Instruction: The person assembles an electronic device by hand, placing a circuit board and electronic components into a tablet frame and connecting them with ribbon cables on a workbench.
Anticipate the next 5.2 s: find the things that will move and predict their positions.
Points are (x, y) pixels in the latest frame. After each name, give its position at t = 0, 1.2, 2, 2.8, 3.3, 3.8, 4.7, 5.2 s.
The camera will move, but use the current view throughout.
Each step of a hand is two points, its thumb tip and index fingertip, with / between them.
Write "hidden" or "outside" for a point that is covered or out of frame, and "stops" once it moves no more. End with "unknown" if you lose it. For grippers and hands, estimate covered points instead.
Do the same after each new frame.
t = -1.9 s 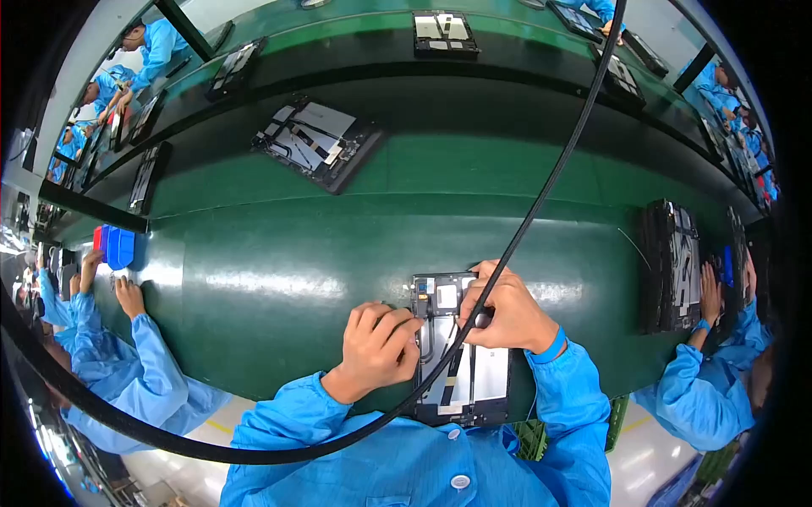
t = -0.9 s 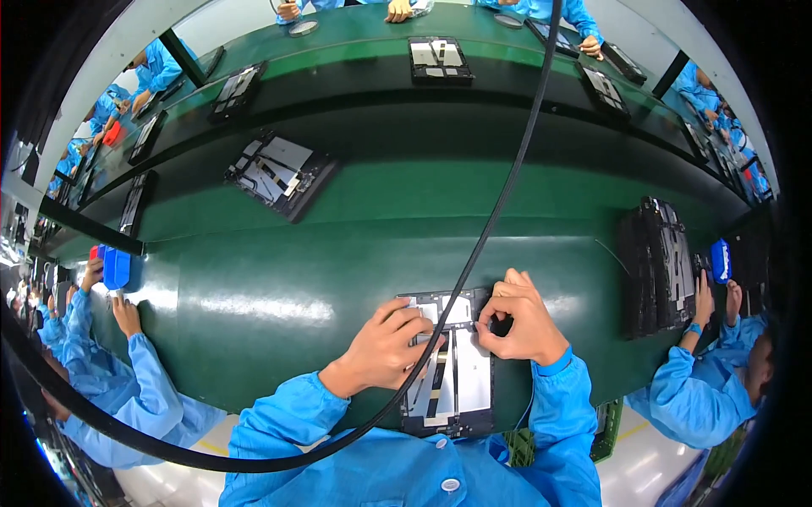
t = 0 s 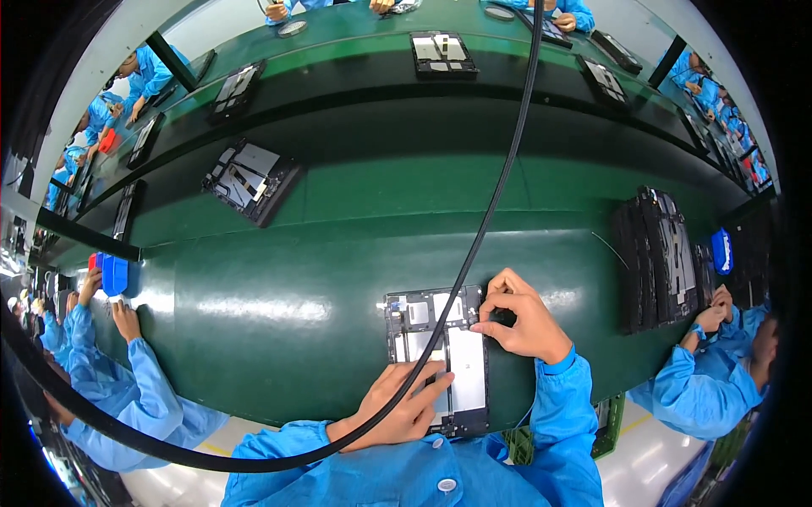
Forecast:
open black tablet frame with circuit board: (436, 361) (467, 354) (476, 350) (482, 345) (484, 343) (492, 343) (501, 339) (507, 335)
left hand: (425, 399)/(449, 377) (487, 361)/(485, 353) (501, 357)/(497, 348) (498, 351)/(494, 347) (501, 351)/(499, 343) (511, 347)/(502, 343) (457, 307)/(457, 305) (466, 310)/(462, 302)
right hand: (477, 331)/(483, 319) (507, 324)/(517, 320) (506, 310)/(516, 308) (502, 299)/(501, 288) (498, 298)/(499, 286) (525, 310)/(509, 266) (531, 312)/(510, 272) (536, 305)/(521, 262)

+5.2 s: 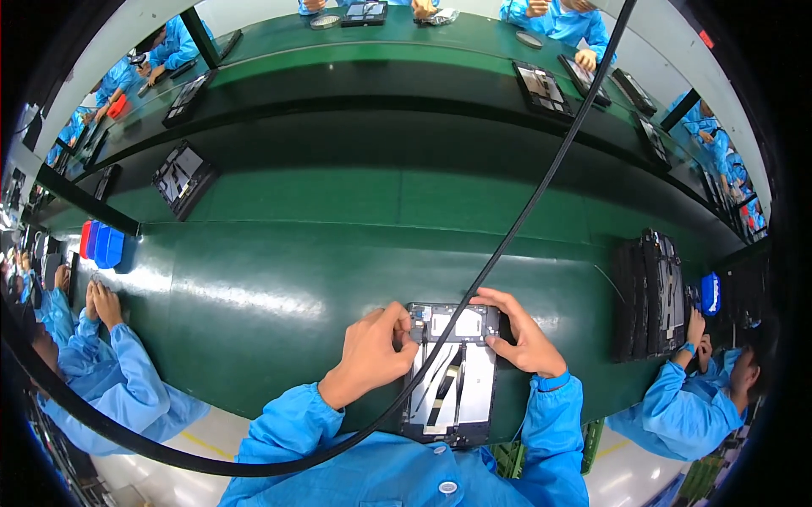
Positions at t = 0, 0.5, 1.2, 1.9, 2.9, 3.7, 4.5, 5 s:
open black tablet frame with circuit board: (449, 373) (457, 370) (456, 361) (455, 354) (448, 344) stops
left hand: (406, 338)/(402, 328) (410, 331)/(401, 324) (401, 347)/(395, 334) (388, 395)/(407, 386) (383, 360)/(397, 354) (385, 358)/(398, 349) (384, 345)/(399, 338) (387, 351)/(399, 343)
right hand: (489, 342)/(478, 292) (495, 338)/(492, 276) (432, 375)/(431, 367) (423, 358)/(425, 352) (413, 348)/(414, 339) (412, 338)/(412, 331) (407, 317)/(413, 308) (406, 318)/(413, 310)

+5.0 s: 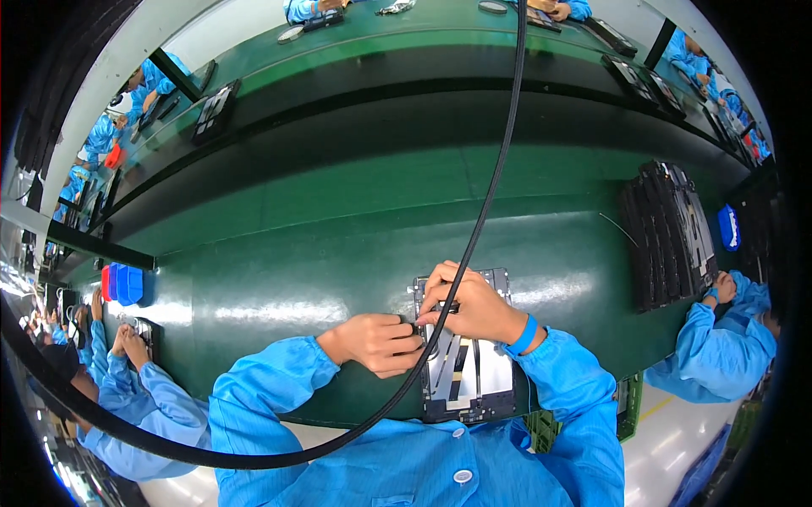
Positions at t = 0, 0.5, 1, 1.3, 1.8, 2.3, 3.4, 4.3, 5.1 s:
open black tablet frame with circuit board: (466, 345) (469, 346) (472, 349) (474, 352) (474, 349) (468, 353) (474, 357) (431, 331) (277, 185)
open black tablet frame with circuit board: (689, 229) (689, 229) (689, 229) (689, 229) (689, 229) (689, 229) (689, 229) (682, 213) (481, 315)
left hand: (409, 359)/(419, 349) (408, 363)/(423, 350) (412, 357)/(421, 345) (417, 348)/(420, 338) (416, 345)/(422, 327) (418, 349)/(425, 324) (418, 385)/(435, 367) (474, 406)/(498, 351) (415, 291)/(414, 260)
right hand: (421, 324)/(426, 315) (421, 325)/(426, 316) (423, 320)/(425, 310) (424, 312)/(422, 305) (432, 317)/(426, 305) (439, 319)/(435, 296) (437, 297)/(436, 277) (676, 241)/(700, 196) (473, 351)/(523, 301)

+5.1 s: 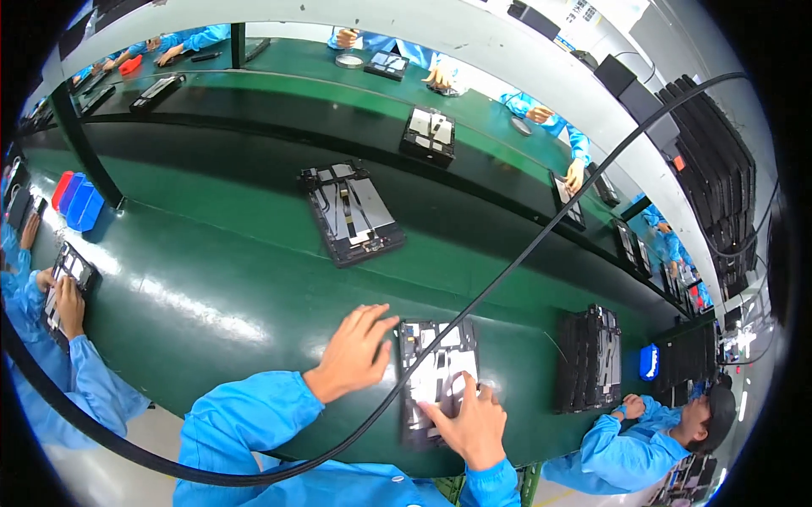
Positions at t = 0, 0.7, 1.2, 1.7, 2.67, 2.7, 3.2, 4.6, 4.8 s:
open black tablet frame with circuit board: (439, 380) (401, 411) (404, 411) (409, 410) (420, 406) stops
left hand: (383, 344)/(392, 318) (366, 379)/(400, 342) (365, 382)/(406, 342) (370, 382)/(412, 346) (386, 387)/(415, 342) (385, 386)/(416, 343) (375, 380)/(419, 346) (369, 390)/(390, 380) (374, 395)/(397, 382)
right hand: (419, 408)/(467, 378) (411, 355)/(415, 350) (404, 372)/(413, 364) (410, 372)/(417, 367) (410, 381)/(418, 378) (411, 381)/(419, 378) (409, 388)/(419, 386) (422, 386)/(431, 384) (431, 385)/(439, 383)

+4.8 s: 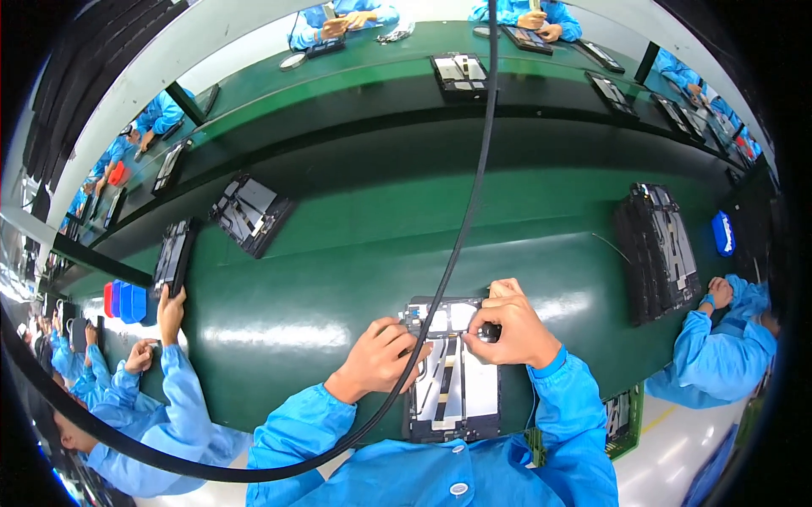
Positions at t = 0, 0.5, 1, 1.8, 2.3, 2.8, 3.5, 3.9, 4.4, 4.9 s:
left hand: (413, 365)/(430, 345) (443, 381)/(464, 362) (463, 384)/(474, 369) (467, 378)/(481, 367) (468, 382)/(481, 369) (467, 384)/(480, 366) (469, 387)/(480, 366) (471, 386)/(478, 370) (473, 388)/(481, 367) (427, 378)/(440, 367)
right hand: (470, 339)/(477, 334) (489, 336)/(497, 332) (497, 344)/(503, 339) (498, 346)/(505, 341) (478, 327)/(482, 318) (474, 328)/(480, 319) (491, 327)/(483, 300) (497, 351)/(484, 306) (494, 347)/(484, 309) (500, 331)/(497, 296)

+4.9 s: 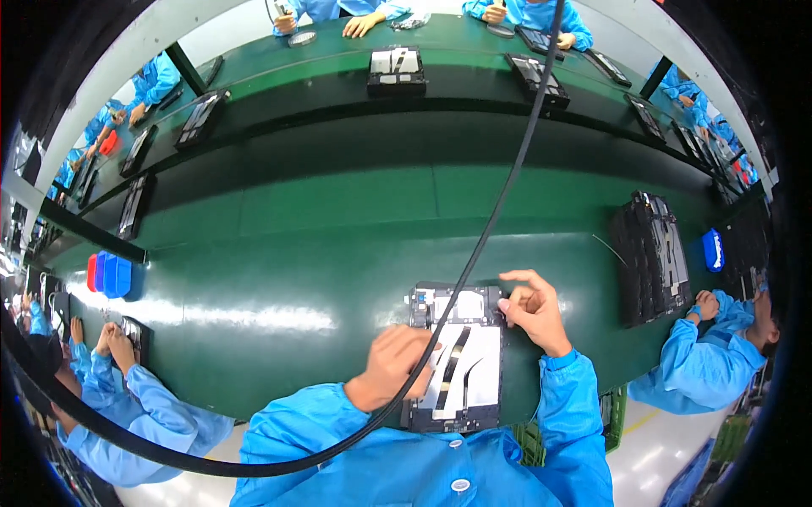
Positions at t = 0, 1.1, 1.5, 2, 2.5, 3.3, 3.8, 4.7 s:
left hand: (421, 357)/(436, 346) (398, 376)/(407, 370) (399, 400)/(417, 391) (407, 381)/(416, 371) (404, 381)/(416, 368) (404, 385)/(409, 370) (400, 388)/(411, 367) (393, 382)/(407, 365)
right hand: (495, 315)/(493, 280) (438, 357)/(432, 351) (453, 358)/(443, 354) (439, 343)/(428, 339) (439, 339)/(432, 335) (433, 332)/(427, 328) (430, 329)/(427, 326) (417, 331)/(417, 328)

